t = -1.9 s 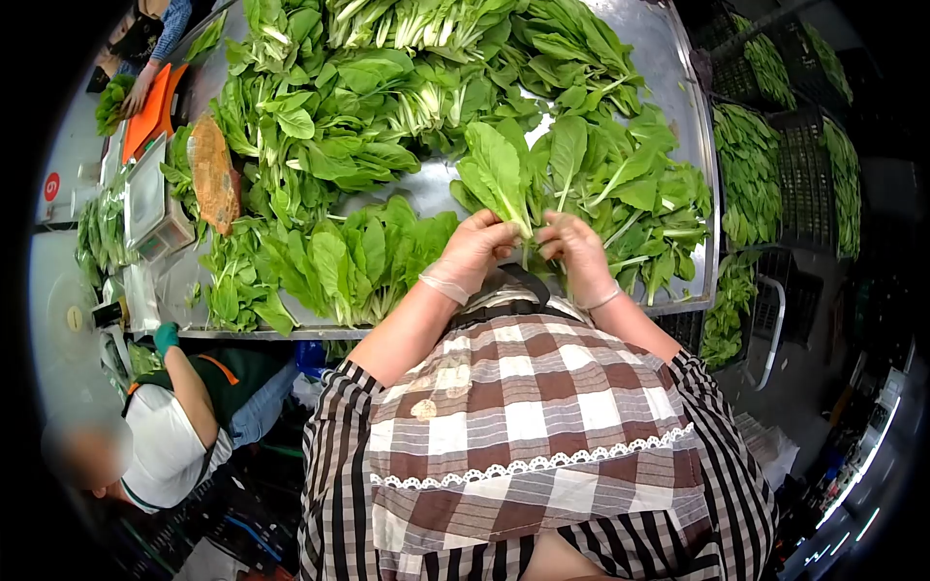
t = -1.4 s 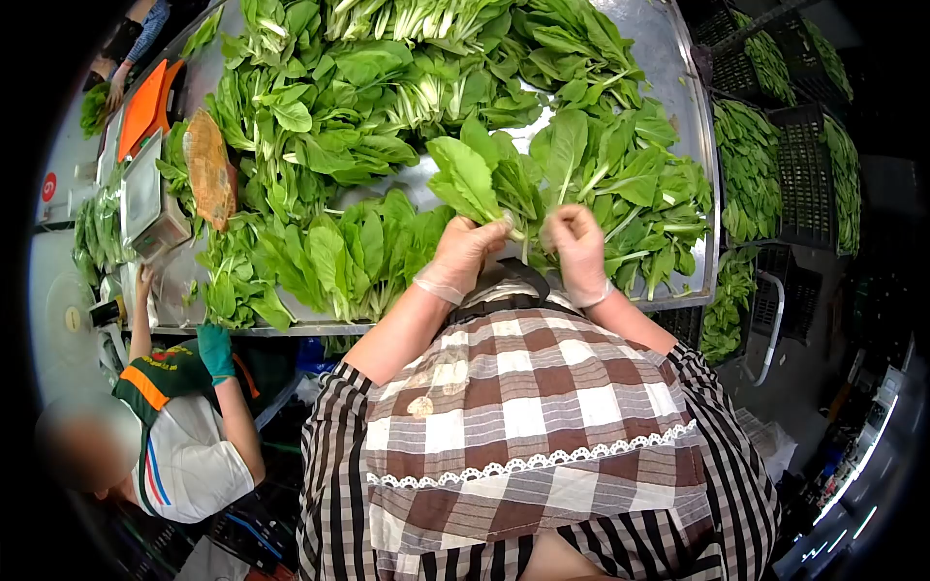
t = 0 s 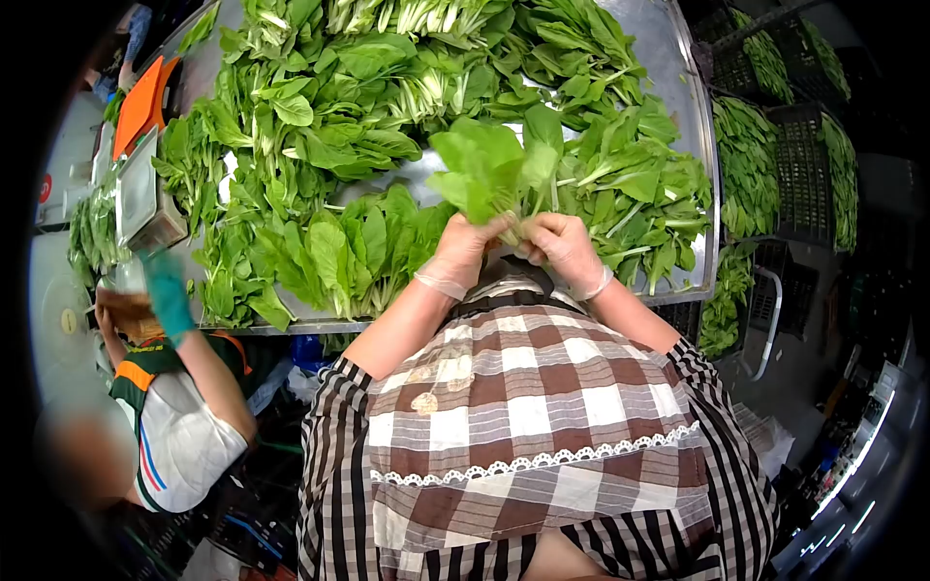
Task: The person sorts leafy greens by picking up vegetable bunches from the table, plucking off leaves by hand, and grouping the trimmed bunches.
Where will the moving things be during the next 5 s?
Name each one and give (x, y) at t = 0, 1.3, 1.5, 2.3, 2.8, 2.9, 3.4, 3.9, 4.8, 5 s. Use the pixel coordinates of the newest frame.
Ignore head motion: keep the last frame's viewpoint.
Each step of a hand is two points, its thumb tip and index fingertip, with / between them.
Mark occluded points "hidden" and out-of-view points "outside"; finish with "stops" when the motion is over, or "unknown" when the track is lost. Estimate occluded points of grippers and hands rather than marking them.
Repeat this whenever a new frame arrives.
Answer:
bunch of leafy greens: (487, 174) (478, 170) (481, 169) (407, 172) (437, 180) (452, 182) (479, 188) (459, 194) (451, 175) (357, 188)
left hand: (508, 215)/(510, 207) (514, 205)/(510, 190) (511, 208)/(513, 193) (449, 185)/(451, 174) (482, 202)/(485, 195) (498, 211)/(499, 203) (509, 231)/(518, 216) (508, 228)/(502, 213) (510, 225)/(502, 200) (417, 228)/(410, 203)
right hand: (526, 226)/(523, 235) (531, 222)/(531, 224) (532, 217)/(531, 220) (512, 241)/(525, 232) (532, 215)/(526, 221) (526, 220)/(521, 226) (524, 239)/(521, 253) (518, 234)/(517, 236) (546, 201)/(537, 206) (524, 224)/(520, 227)

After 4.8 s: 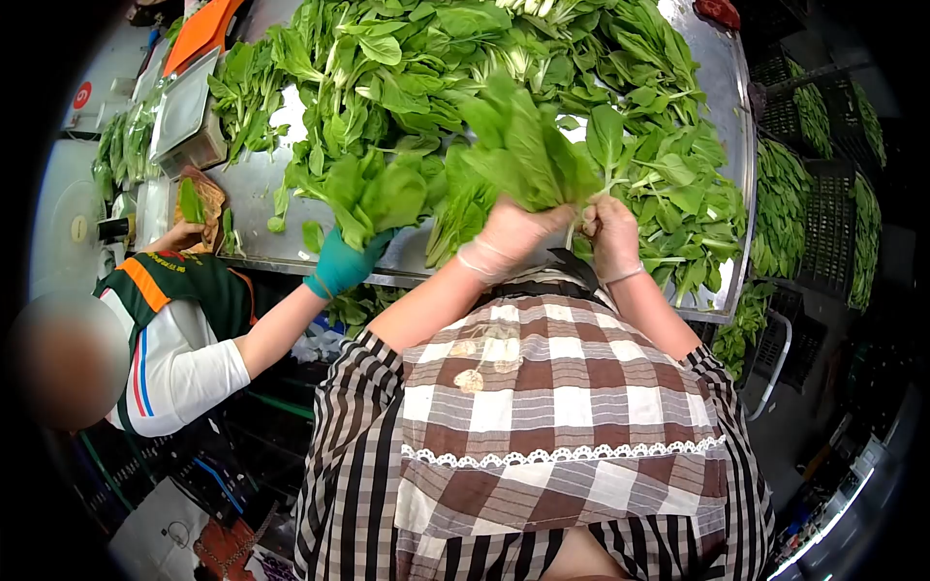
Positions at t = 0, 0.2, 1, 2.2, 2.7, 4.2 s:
bunch of leafy greens: (523, 148) (427, 138) (464, 204) (423, 202) (412, 214) (414, 206)
left hand: (572, 210)/(567, 185) (484, 192)/(477, 166) (458, 266)/(425, 216) (403, 260)/(372, 217) (413, 271)/(339, 217) (630, 52)/(609, 31)
right hand: (600, 196)/(589, 199) (575, 214)/(569, 216) (475, 180)/(471, 166) (611, 231)/(609, 214) (598, 138)/(596, 124) (653, 46)/(646, 42)

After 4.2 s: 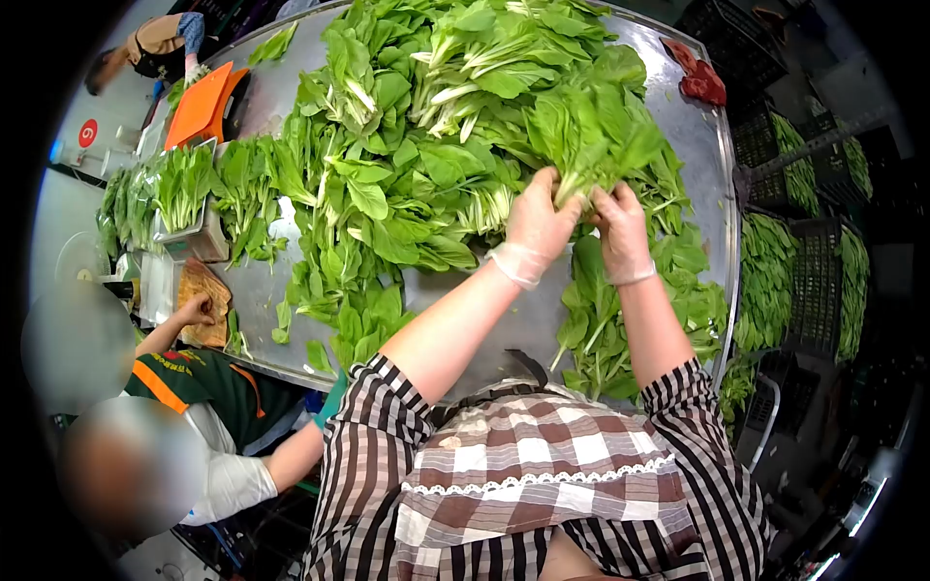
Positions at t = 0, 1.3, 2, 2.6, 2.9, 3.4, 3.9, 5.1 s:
large handful of leafy greens: (589, 138) (551, 364) stops
bunch of leafy greens: hidden hidden (512, 319) (440, 324) (426, 325) (428, 327) (482, 324) (535, 306)
left hand: (575, 199)/(557, 175) (524, 358)/(518, 342) (542, 352)/(542, 340) (476, 332)/(473, 327) (462, 334)/(460, 331) (462, 339)/(464, 332) (504, 348)/(508, 338) (557, 352)/(557, 336)
right hand: (597, 188)/(595, 178) (549, 352)/(546, 344) (557, 359)/(549, 353) (530, 338)/(537, 328) (537, 353)/(546, 352) (529, 341)/(529, 344) (519, 364)/(520, 362) (561, 353)/(565, 348)

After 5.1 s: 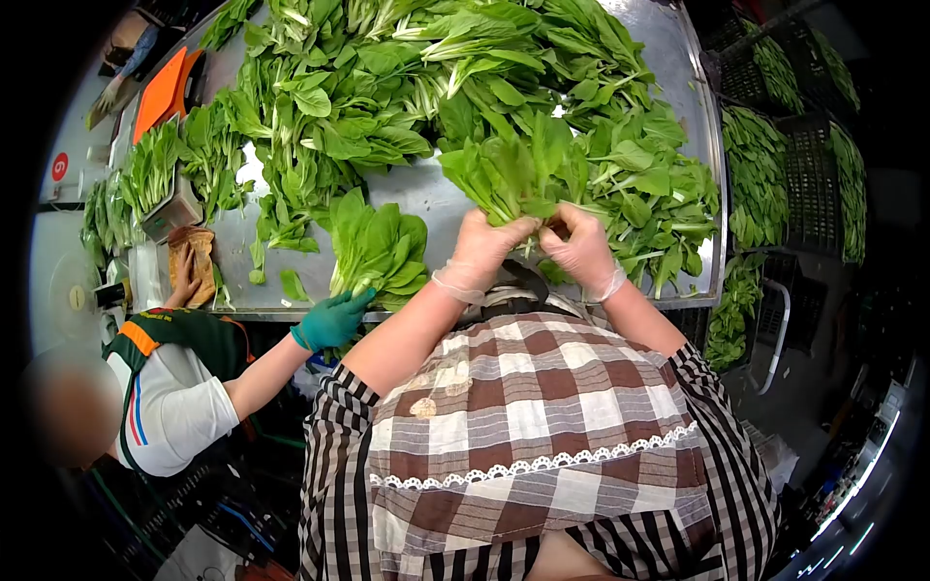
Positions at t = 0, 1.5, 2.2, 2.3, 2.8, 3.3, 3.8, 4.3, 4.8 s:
bunch of leafy greens: (501, 177) (405, 202) (441, 187) (462, 183) (459, 187) (424, 186) (442, 179) (485, 168) (481, 169)
left hand: (534, 220)/(532, 206) (453, 207)/(457, 206) (499, 219)/(496, 204) (512, 227)/(510, 211) (502, 238)/(509, 222) (477, 224)/(477, 206) (495, 219)/(492, 205) (519, 220)/(515, 201) (519, 226)/(512, 206)
right hand: (541, 229)/(545, 225) (509, 209)/(518, 217) (540, 233)/(544, 234) (528, 244)/(537, 244) (522, 229)/(518, 241) (517, 184)/(532, 185) (543, 186)/(548, 191) (528, 214)/(532, 211) (538, 219)/(531, 208)

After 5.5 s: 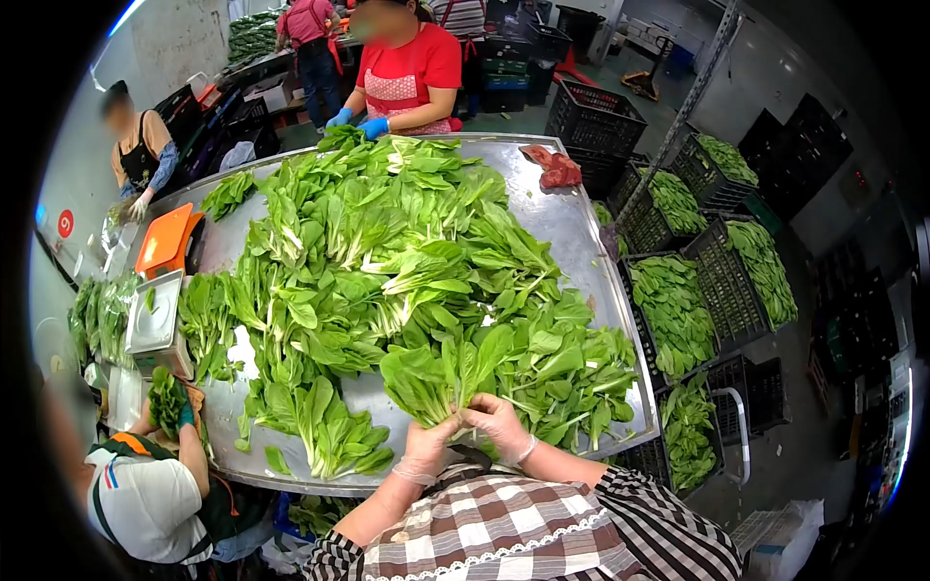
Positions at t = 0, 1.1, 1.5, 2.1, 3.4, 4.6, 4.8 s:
bunch of leafy greens: (436, 378) (434, 382) (448, 369) (434, 379) (321, 421) (344, 428) (344, 428)
left hand: (460, 417)/(457, 407) (483, 409)/(479, 398) (485, 402)/(476, 392) (474, 411)/(476, 408) (327, 464)/(312, 446) (407, 471)/(370, 449) (444, 452)/(416, 427)
right hand: (463, 411)/(463, 409) (492, 406)/(482, 397) (493, 406)/(496, 402) (489, 411)/(489, 412) (521, 415)/(519, 413) outside outside

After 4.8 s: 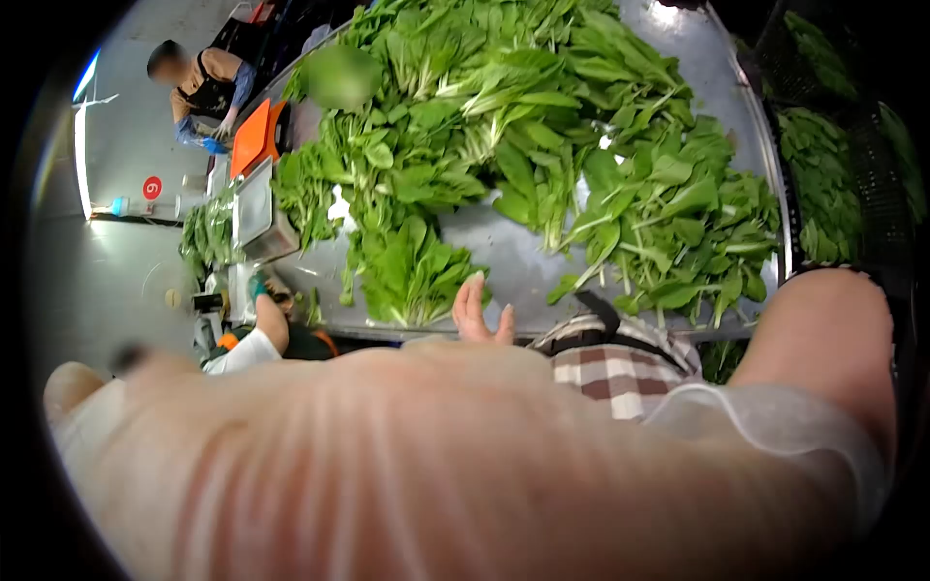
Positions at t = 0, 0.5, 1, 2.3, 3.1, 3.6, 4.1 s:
leafy green stalk bunch: hidden (554, 195) (570, 205) (576, 191) (568, 166) (554, 191) (550, 179)
left hand: (516, 300)/(490, 269) (546, 254)/(531, 239) (555, 267)/(554, 269) (562, 274)/(550, 270) (572, 224)/(564, 219) (562, 236)/(561, 233) (568, 253)/(563, 241)
right hand: (421, 567)/(363, 543) (568, 243)/(569, 234) (564, 259)/(585, 253) (589, 240)/(592, 238) (592, 229)/(590, 221) (611, 212)/(599, 217) (573, 246)/(569, 243)

